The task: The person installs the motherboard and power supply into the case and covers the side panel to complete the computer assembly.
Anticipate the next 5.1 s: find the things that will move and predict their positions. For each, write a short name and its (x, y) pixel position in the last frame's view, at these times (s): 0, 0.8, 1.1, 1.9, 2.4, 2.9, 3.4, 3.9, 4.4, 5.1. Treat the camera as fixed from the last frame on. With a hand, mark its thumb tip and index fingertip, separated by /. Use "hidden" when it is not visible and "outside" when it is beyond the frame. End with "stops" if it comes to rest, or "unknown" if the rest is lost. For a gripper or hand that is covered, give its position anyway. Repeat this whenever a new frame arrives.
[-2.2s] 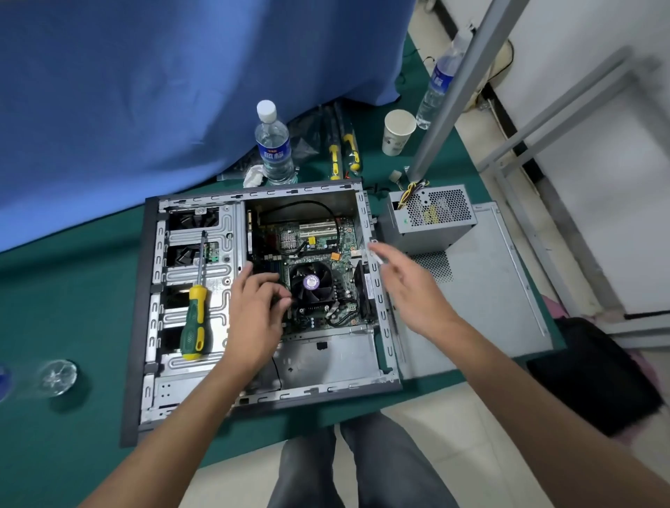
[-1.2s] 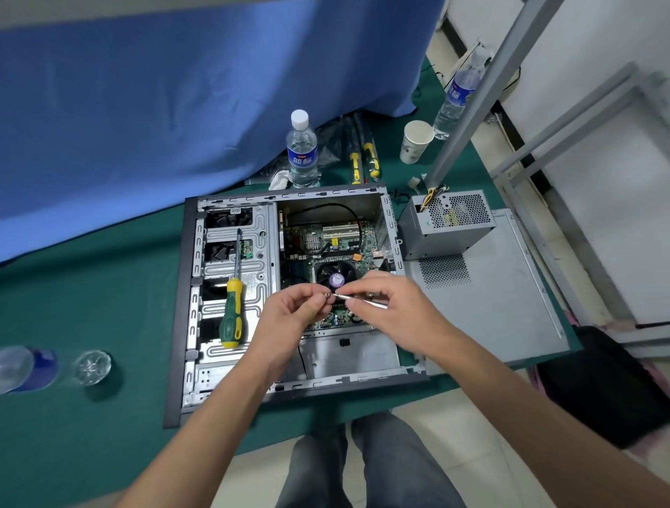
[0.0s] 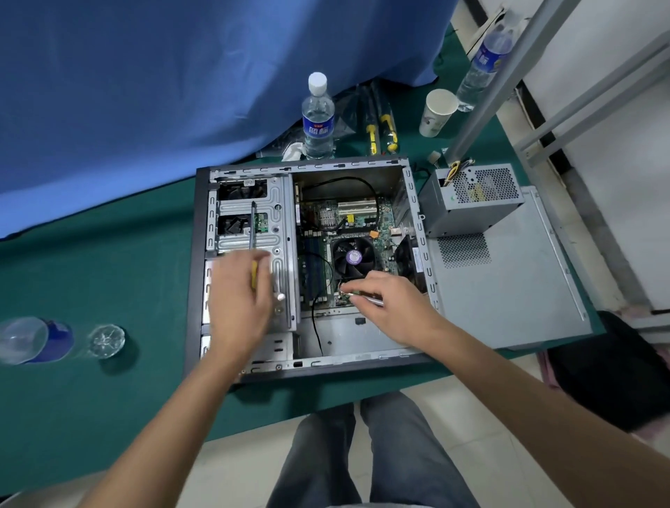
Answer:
left hand: (266, 258)/(269, 261) (223, 258)/(220, 238) (293, 287)/(292, 259) (286, 292)/(294, 259) stops
right hand: (350, 295)/(339, 286) (322, 293)/(313, 288) (316, 296)/(318, 292) (297, 294)/(305, 301) (294, 304)/(300, 305) (285, 296)/(288, 299) (286, 296)/(284, 295) (293, 292)/(290, 295) (293, 284)/(289, 292) (294, 280)/(296, 286)

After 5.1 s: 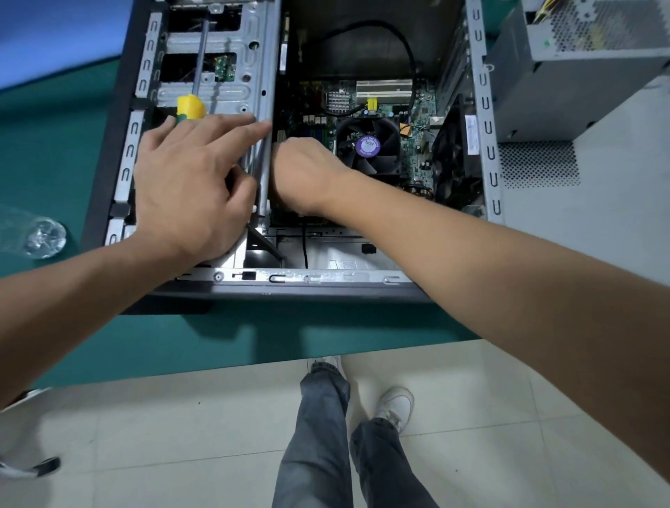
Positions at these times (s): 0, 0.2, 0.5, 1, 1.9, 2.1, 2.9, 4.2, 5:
left hand: (240, 165)/(263, 118) (240, 165)/(263, 118) (239, 164)/(263, 118) (240, 165)/(262, 117) (241, 167)/(262, 118) (241, 167)/(262, 119) (250, 177)/(264, 134) (249, 183)/(258, 142) (248, 175)/(262, 139)
right hand: (274, 170)/(276, 180) (278, 189)/(282, 196) (273, 183)/(272, 188) (272, 183)/(270, 183) (262, 182)/(250, 182) (276, 175)/(266, 182) (431, 125)/(431, 107) (480, 67)/(486, 70) (445, 104)/(488, 53)

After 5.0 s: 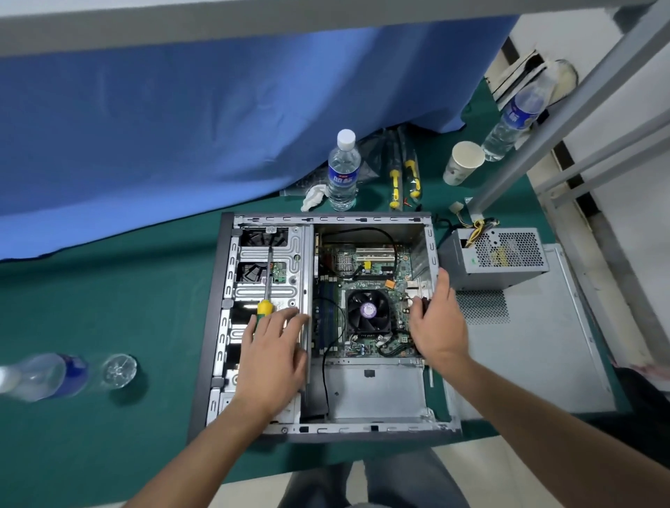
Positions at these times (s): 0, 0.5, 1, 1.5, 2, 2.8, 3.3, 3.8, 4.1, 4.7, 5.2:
left hand: (296, 350)/(304, 322) (318, 263)/(310, 231) (326, 222)/(315, 212) stops
right hand: (416, 296)/(440, 267) (418, 297)/(442, 266) (417, 296)/(442, 269) (400, 270)/(385, 271) (404, 265)/(398, 265) (401, 268)/(401, 266) (401, 269)/(392, 266) (395, 279)/(391, 268) (394, 279)/(387, 268) (394, 275)/(386, 268) (397, 274)/(390, 276)

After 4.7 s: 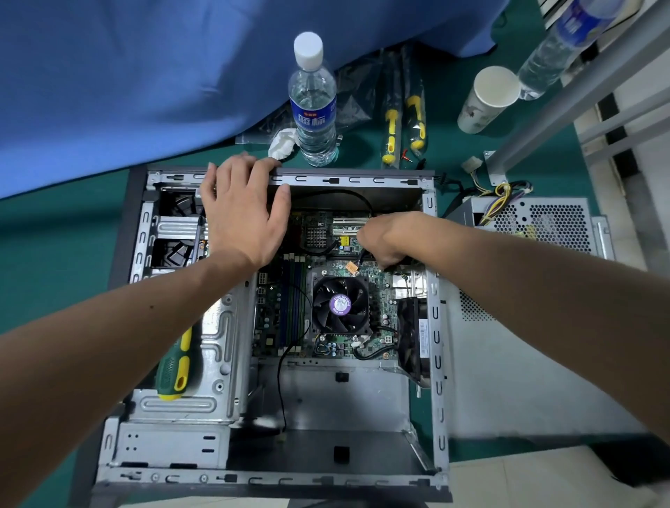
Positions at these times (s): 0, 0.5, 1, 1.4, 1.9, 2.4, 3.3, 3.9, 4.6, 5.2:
right hand: (380, 256)/(372, 246) (384, 255)/(375, 258) (379, 262)/(374, 254) (386, 250)/(376, 253) (382, 255)/(376, 255) (380, 258)/(385, 258) (387, 253)/(380, 251) (386, 249)/(377, 249) (385, 252)/(378, 254) (382, 257)/(373, 251)

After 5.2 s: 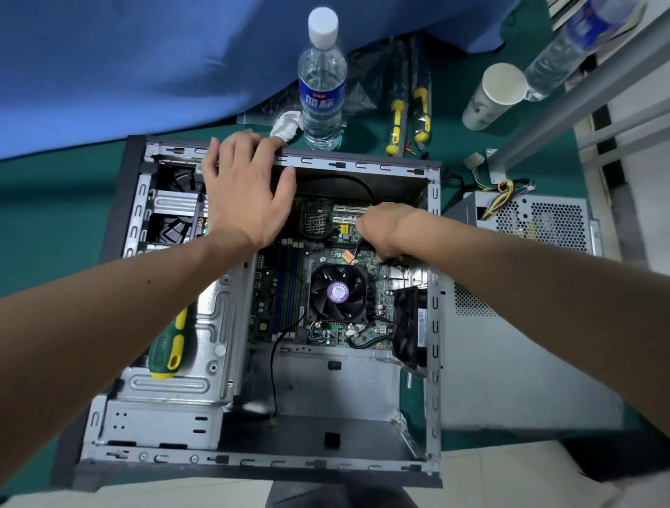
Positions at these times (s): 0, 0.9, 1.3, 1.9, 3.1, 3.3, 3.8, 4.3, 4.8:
black cable with orange connector: (359, 181) (359, 181) (359, 181) (359, 181) (359, 181) (359, 181) (376, 190) (374, 189) (342, 195)
left hand: (287, 164)/(274, 143) (286, 163)/(275, 144) (287, 165)/(277, 147) (291, 167)/(281, 150) (301, 200)/(308, 173) (342, 248)/(355, 231) (361, 235)/(377, 228) (357, 247)/(370, 215) (353, 285)/(345, 277)
right hand: (382, 247)/(372, 240) (383, 237)/(374, 250) (385, 241)/(373, 252) (396, 230)/(387, 235) (399, 184)/(405, 161) stops

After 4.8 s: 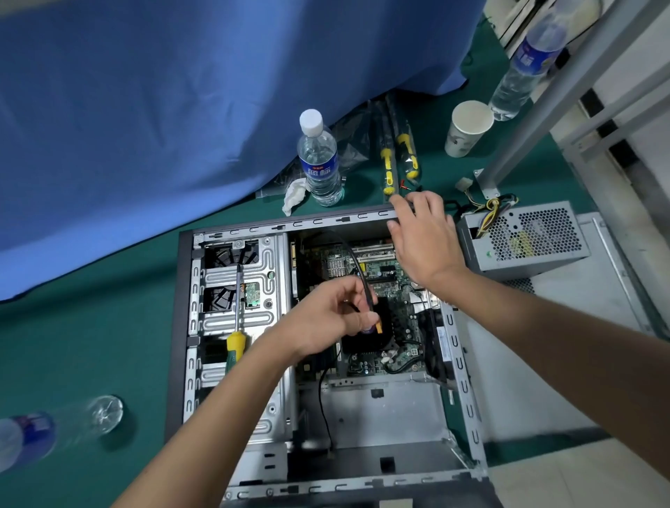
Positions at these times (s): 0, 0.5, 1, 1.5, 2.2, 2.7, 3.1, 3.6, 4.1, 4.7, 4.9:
black cable with orange connector: (349, 248) (343, 236) (347, 235) (353, 232) (363, 234) (364, 229) (365, 236) (365, 239) hidden hidden hidden
left hand: (374, 317)/(366, 312) (376, 309)/(373, 298) (378, 304)/(378, 296) (304, 263)/(300, 238) (302, 238)/(290, 211) stops
right hand: (394, 222)/(397, 201) (393, 231)/(396, 197) (380, 306)/(372, 276) (387, 296)/(383, 278) (389, 254)/(392, 244) (393, 244)/(397, 235) (388, 243)/(401, 231) (386, 241)/(398, 241) stops

